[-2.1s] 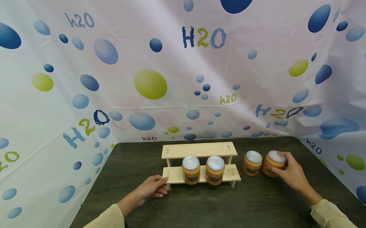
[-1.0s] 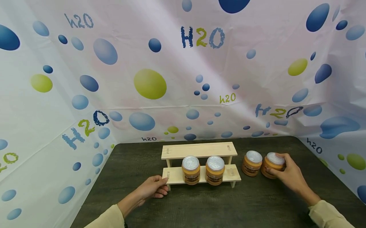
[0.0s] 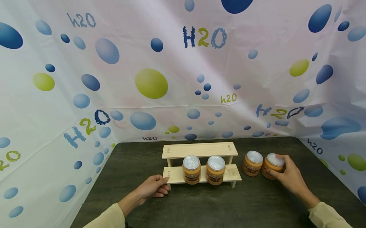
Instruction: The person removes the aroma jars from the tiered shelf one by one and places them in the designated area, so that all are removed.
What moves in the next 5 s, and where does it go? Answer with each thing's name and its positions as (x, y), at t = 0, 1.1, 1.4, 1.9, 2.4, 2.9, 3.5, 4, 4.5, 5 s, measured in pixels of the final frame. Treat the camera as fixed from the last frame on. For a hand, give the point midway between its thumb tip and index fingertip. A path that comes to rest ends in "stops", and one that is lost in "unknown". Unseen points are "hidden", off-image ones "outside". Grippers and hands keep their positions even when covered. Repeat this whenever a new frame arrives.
orange aroma jar with silver lid: (215, 171) (215, 171) (215, 171) (215, 170) (216, 171) (215, 170) (219, 166) (221, 163) (223, 161) (223, 160)
right hand: (272, 163) (227, 164) (218, 168) (213, 170) (213, 169) (213, 168) (217, 163) (218, 161) (221, 159) (221, 158)

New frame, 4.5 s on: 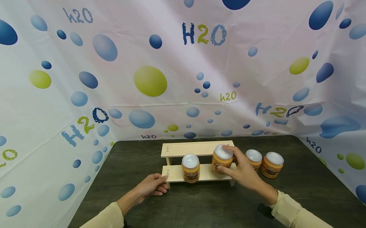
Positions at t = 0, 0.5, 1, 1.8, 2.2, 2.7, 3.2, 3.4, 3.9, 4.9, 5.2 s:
orange aroma jar with silver lid: (222, 160) (223, 159) (225, 158) (232, 159) (235, 159) (237, 160) (237, 160) (238, 161) (239, 161) (241, 163) (242, 163)
right hand: (220, 157) (220, 157) (223, 156) (230, 156) (233, 157) (235, 158) (236, 158) (236, 158) (237, 158) (239, 161) (240, 161)

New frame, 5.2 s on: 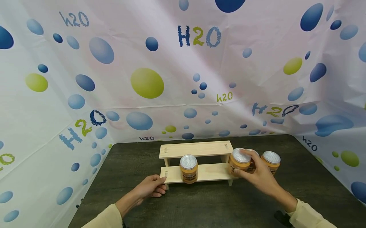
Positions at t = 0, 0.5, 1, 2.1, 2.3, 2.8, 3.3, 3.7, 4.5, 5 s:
orange aroma jar with silver lid: (240, 163) (242, 165) (243, 165) (250, 168) (250, 168) (251, 168) (252, 169) stops
right hand: (237, 160) (239, 162) (241, 162) (248, 164) (249, 164) (250, 165) (250, 166) (251, 166) stops

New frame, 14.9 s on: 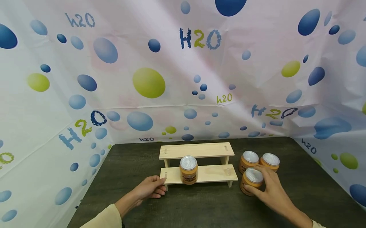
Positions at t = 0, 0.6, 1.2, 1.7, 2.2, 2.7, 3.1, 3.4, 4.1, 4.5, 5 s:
orange aroma jar with silver lid: (189, 170) (189, 170) (189, 170) (189, 170) (190, 169) (196, 161) (199, 157) (200, 155) (204, 154) (206, 154) (209, 154)
right hand: (248, 177) (207, 167) (189, 168) (185, 169) (186, 168) (193, 159) (196, 155) (196, 153) (200, 151) (202, 151) (205, 151)

